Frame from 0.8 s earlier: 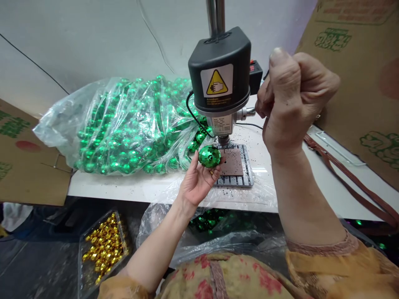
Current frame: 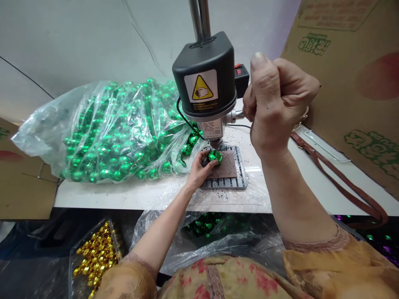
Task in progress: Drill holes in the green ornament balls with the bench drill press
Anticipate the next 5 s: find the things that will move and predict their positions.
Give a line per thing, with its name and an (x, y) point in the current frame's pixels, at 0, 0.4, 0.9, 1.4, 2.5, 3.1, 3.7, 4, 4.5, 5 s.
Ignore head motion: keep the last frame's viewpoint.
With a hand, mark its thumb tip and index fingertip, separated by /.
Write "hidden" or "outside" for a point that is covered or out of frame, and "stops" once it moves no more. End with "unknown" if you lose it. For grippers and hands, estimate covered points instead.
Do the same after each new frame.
drill press feed lever: (244, 114) (243, 111) (242, 111) (241, 113) (242, 122) (239, 115) (237, 111) (239, 112) (235, 114) (236, 115)
green ornament ball: (214, 158) (218, 160) (219, 160) (219, 160) (219, 161) (219, 161) (204, 168) (201, 175) (201, 182) (203, 187)
left hand: (217, 160)/(211, 152) (225, 164)/(217, 154) (225, 166)/(217, 154) (225, 166)/(217, 154) (225, 166)/(217, 154) (225, 166)/(217, 154) (214, 176)/(200, 165) (213, 184)/(196, 180) (213, 192)/(195, 186) (216, 197)/(201, 185)
right hand: (261, 48)/(257, 105) (267, 18)/(260, 88) (258, 46)/(258, 100) (252, 78)/(257, 126) (245, 139)/(264, 160) (253, 95)/(261, 134) (255, 41)/(259, 92) (253, 44)/(256, 95) (243, 32)/(258, 97) (246, 47)/(261, 98)

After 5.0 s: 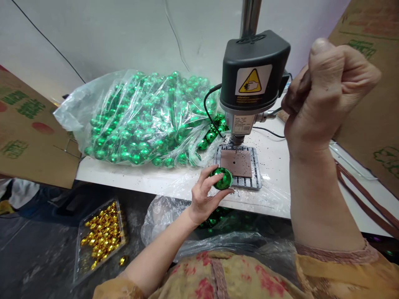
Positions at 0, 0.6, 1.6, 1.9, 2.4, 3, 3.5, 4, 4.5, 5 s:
drill press feed lever: (280, 109) (279, 109) (284, 107) (285, 109) (290, 107) (289, 106) (282, 113) (280, 115) (277, 121) (284, 106)
green ornament ball: hidden hidden (218, 151) (223, 155) (229, 155) (234, 157) (234, 157) (234, 157) (235, 157) (231, 188)
left hand: (233, 190)/(222, 175) (213, 189)/(218, 181) (215, 144)/(217, 145) (225, 151)/(221, 146) (233, 154)/(227, 149) (240, 161)/(234, 149) (240, 161)/(235, 150) (240, 161)/(235, 150) (240, 161)/(235, 150) (242, 197)/(233, 183)
right hand: (319, 41)/(307, 95) (319, 36)/(304, 97) (319, 43)/(302, 97) (322, 41)/(301, 95) (318, 41)/(307, 99) (318, 42)/(306, 101) (306, 100)/(296, 137) (292, 118)/(297, 146) (276, 136)/(291, 158) (315, 60)/(300, 111)

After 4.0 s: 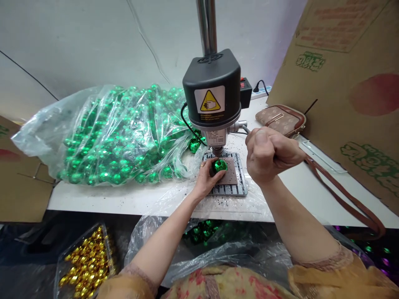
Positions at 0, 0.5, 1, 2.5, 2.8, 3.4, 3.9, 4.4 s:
green ornament ball: (219, 166) (220, 166) (218, 200) hidden hidden hidden hidden hidden
left hand: (225, 170)/(219, 159) (225, 170)/(219, 160) (230, 209)/(220, 194) (218, 168)/(213, 157) (226, 172)/(218, 159) stops
right hand: (256, 134)/(267, 158) (247, 149)/(265, 169) (261, 85)/(262, 127) (263, 89)/(260, 129) (262, 87)/(265, 131) (259, 123)/(263, 154) (255, 140)/(268, 162) (260, 115)/(263, 148)

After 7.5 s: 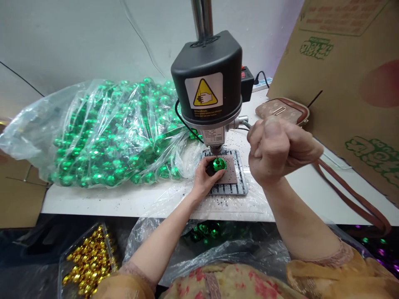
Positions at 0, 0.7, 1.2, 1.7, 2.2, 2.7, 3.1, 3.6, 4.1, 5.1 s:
drill press feed lever: (247, 125) (248, 129) (248, 120) (243, 119) (245, 118) (248, 122) (251, 121) (248, 123) stops
green ornament ball: (219, 164) (219, 165) (214, 171) hidden hidden hidden hidden hidden hidden hidden
green ornament ball: hidden hidden hidden hidden (196, 141) (210, 163) (217, 165) stops
left hand: (225, 169)/(216, 159) (224, 169)/(216, 159) (220, 173)/(212, 165) (192, 158)/(198, 156) (199, 146)/(196, 135) (212, 165)/(207, 156) (221, 171)/(214, 156) (224, 172)/(218, 158) stops
right hand: (266, 124)/(272, 157) (254, 144)/(274, 167) (262, 76)/(267, 127) (268, 75)/(268, 127) (267, 77)/(267, 128) (272, 83)/(261, 129) (260, 89)/(255, 123) (274, 108)/(267, 149) (258, 129)/(270, 159) (264, 118)/(267, 153)

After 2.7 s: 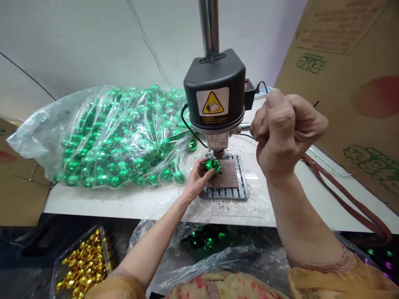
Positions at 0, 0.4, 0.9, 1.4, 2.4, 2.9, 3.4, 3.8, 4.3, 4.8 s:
green ornament ball: (213, 166) (219, 168) (221, 169) (221, 169) (221, 169) (214, 254) hidden hidden hidden hidden
green ornament ball: (191, 145) (191, 145) (191, 145) (191, 145) (191, 145) (191, 145) (191, 146) (194, 162) (214, 166) (221, 169)
left hand: (215, 169)/(210, 160) (223, 174)/(216, 160) (226, 176)/(220, 162) (226, 175)/(220, 162) (226, 175)/(220, 161) (215, 221)/(214, 208) (192, 150)/(195, 143) (189, 160)/(190, 152) (215, 167)/(210, 158) (226, 175)/(219, 163)
right hand: (271, 96)/(262, 134) (261, 101)/(256, 129) (273, 116)/(268, 153) (259, 135)/(270, 162) (264, 125)/(268, 157) (268, 90)/(268, 134) (268, 91)/(265, 135) (270, 92)/(266, 135) (270, 102)/(255, 132) (270, 98)/(257, 133)

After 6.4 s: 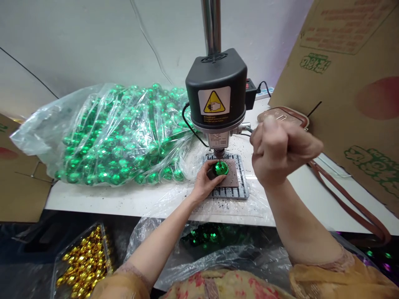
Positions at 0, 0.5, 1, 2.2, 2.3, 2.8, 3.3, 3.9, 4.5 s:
green ornament ball: (221, 169) (210, 250) hidden hidden hidden hidden hidden hidden hidden
green ornament ball: (179, 175) (179, 175) hidden (209, 174) (213, 175) (217, 169) (221, 171) stops
left hand: (226, 174)/(219, 162) (210, 220)/(208, 206) (185, 168)/(187, 166) (216, 178)/(209, 164) (217, 180)/(210, 164) (221, 174)/(215, 162) (226, 176)/(222, 162) stops
right hand: (263, 121)/(266, 154) (268, 94)/(267, 137) (269, 96)/(266, 137) (271, 103)/(265, 141) (271, 104)/(266, 141) (273, 105)/(268, 142) (273, 105)/(268, 141) (268, 114)/(266, 148) (262, 132)/(275, 160)

